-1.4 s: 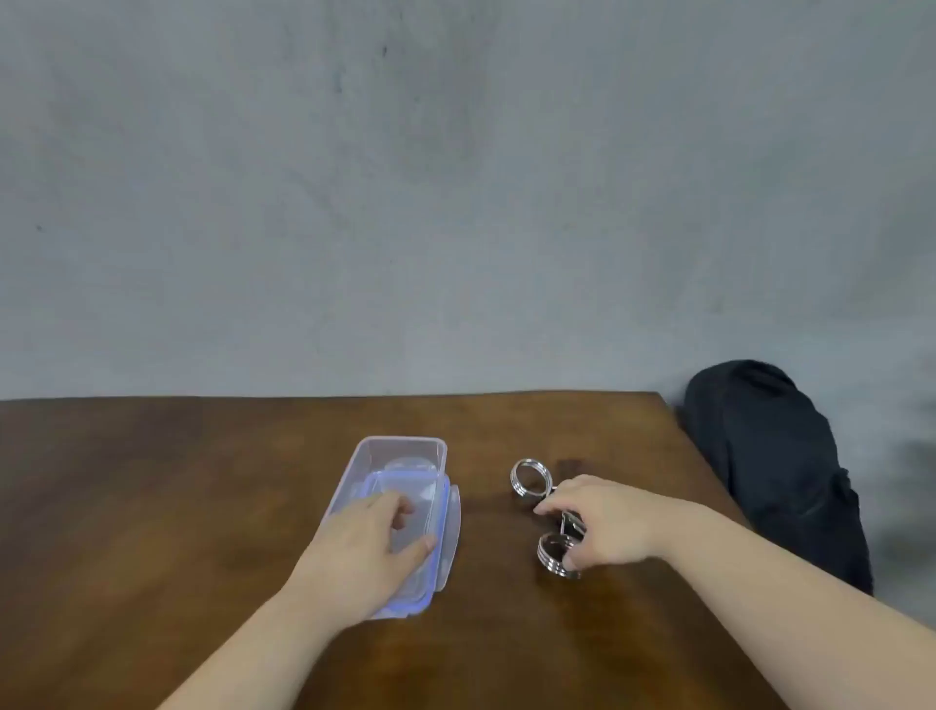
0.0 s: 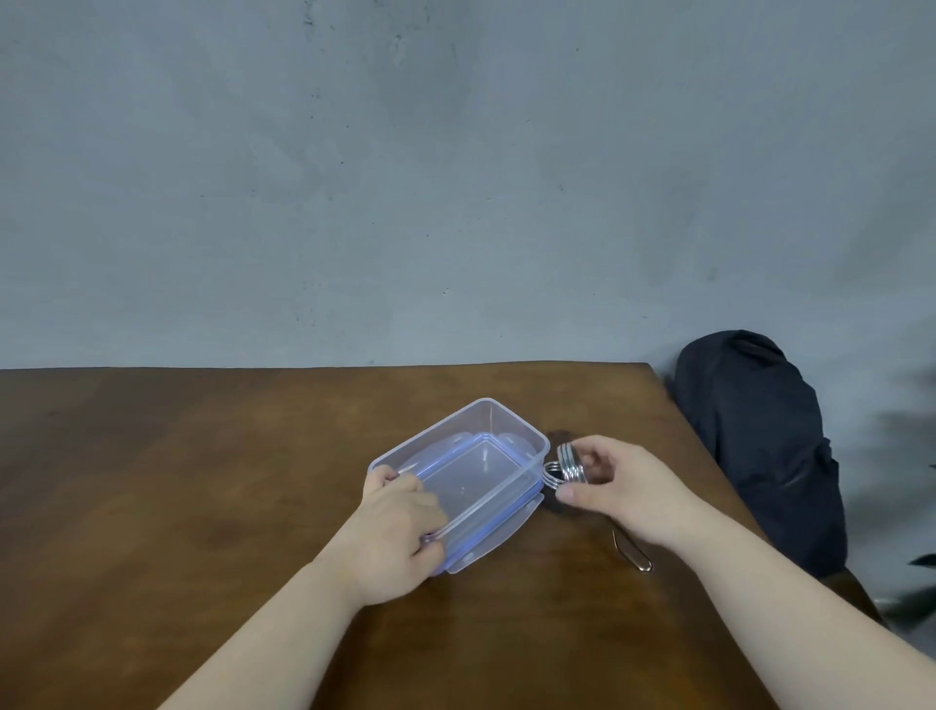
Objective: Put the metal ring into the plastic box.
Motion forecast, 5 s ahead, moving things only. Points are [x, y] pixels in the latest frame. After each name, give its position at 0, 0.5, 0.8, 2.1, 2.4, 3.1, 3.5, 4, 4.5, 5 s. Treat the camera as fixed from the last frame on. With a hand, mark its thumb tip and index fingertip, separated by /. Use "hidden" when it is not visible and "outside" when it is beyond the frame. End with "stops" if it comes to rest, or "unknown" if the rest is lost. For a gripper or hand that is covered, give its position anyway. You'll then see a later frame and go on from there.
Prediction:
clear plastic box: [461, 476] [469, 468] [468, 468] [467, 469] [473, 468] [477, 464] stops
metal spring ring with handles: [572, 463] [565, 530] [565, 531] [565, 531] [565, 531] [565, 531] [565, 532] [462, 388] [462, 456] [470, 460]
metal spring ring with handles: [554, 474] [554, 474] [578, 458] [419, 459] [411, 478] [429, 466] stops
left hand: [423, 532]/[408, 546] [430, 521]/[424, 531] [450, 533]/[399, 452] [437, 524]/[377, 435] [432, 530]/[396, 451] [421, 516]/[381, 444] [418, 513]/[395, 443] [418, 509]/[416, 443] [420, 500]/[419, 443] [427, 526]/[425, 459]
right hand: [553, 499]/[558, 464] [558, 569]/[555, 518] [581, 470]/[576, 448] [431, 485]/[431, 464] [426, 497]/[419, 482] [561, 497]/[589, 481] [549, 569]/[545, 511] [433, 421]/[451, 377] [442, 476]/[453, 450] [496, 480]/[507, 491]

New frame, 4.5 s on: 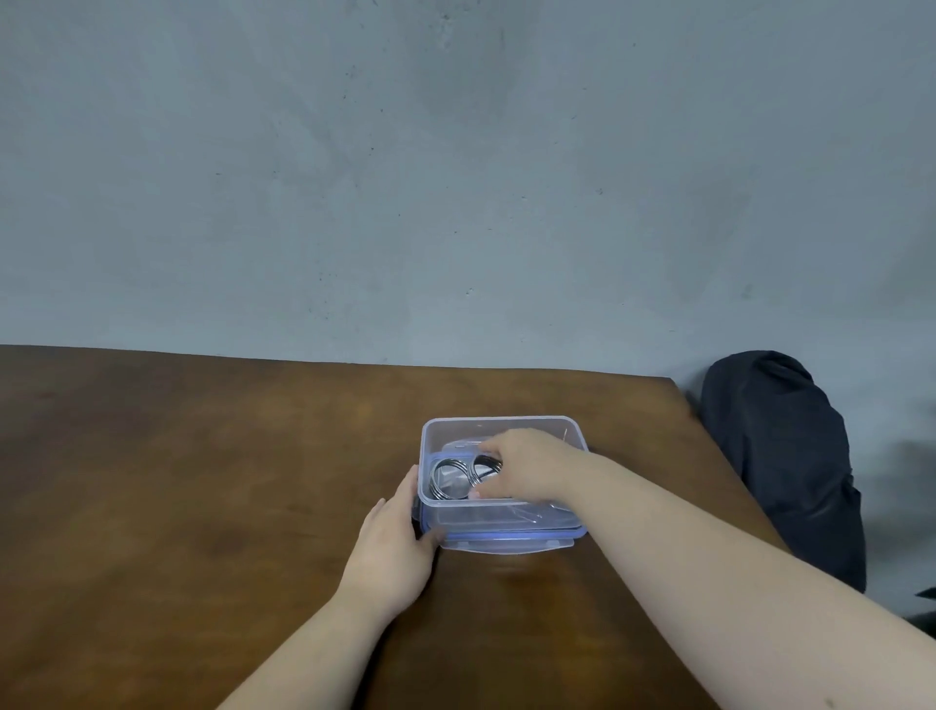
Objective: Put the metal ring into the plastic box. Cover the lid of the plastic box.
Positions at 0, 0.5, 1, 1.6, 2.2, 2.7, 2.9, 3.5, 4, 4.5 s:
clear plastic box: [503, 477] [509, 480] [553, 434] [540, 494] [540, 494] [540, 494] [540, 494] [542, 490] [549, 493] [550, 498]
clear lid with blue rim: [502, 507] [502, 506] [516, 512] [523, 491] [533, 473] [531, 474] [531, 473] [532, 478] stops
metal spring ring with handles: [488, 470] [499, 476] [541, 433] [517, 490] stops
metal spring ring with handles: [452, 479] [452, 479] [502, 426] [476, 490] [476, 490] [476, 490] [476, 490] [474, 492] hidden hidden
left hand: [443, 517]/[446, 455] [450, 545]/[451, 472] [466, 557]/[471, 564] [412, 411]/[431, 429] [455, 441]/[455, 448] [452, 440]/[460, 452] [447, 445]/[464, 455] [468, 453]/[462, 420] [508, 541]/[512, 423] [513, 527]/[507, 421]
right hand: [468, 492]/[476, 463] [528, 500]/[539, 513] [566, 469]/[580, 482] [588, 458]/[584, 479] [597, 423]/[599, 439] [594, 432]/[591, 444] [594, 431]/[589, 438] [590, 443]/[570, 416] [566, 524]/[550, 418] [569, 536]/[547, 427]

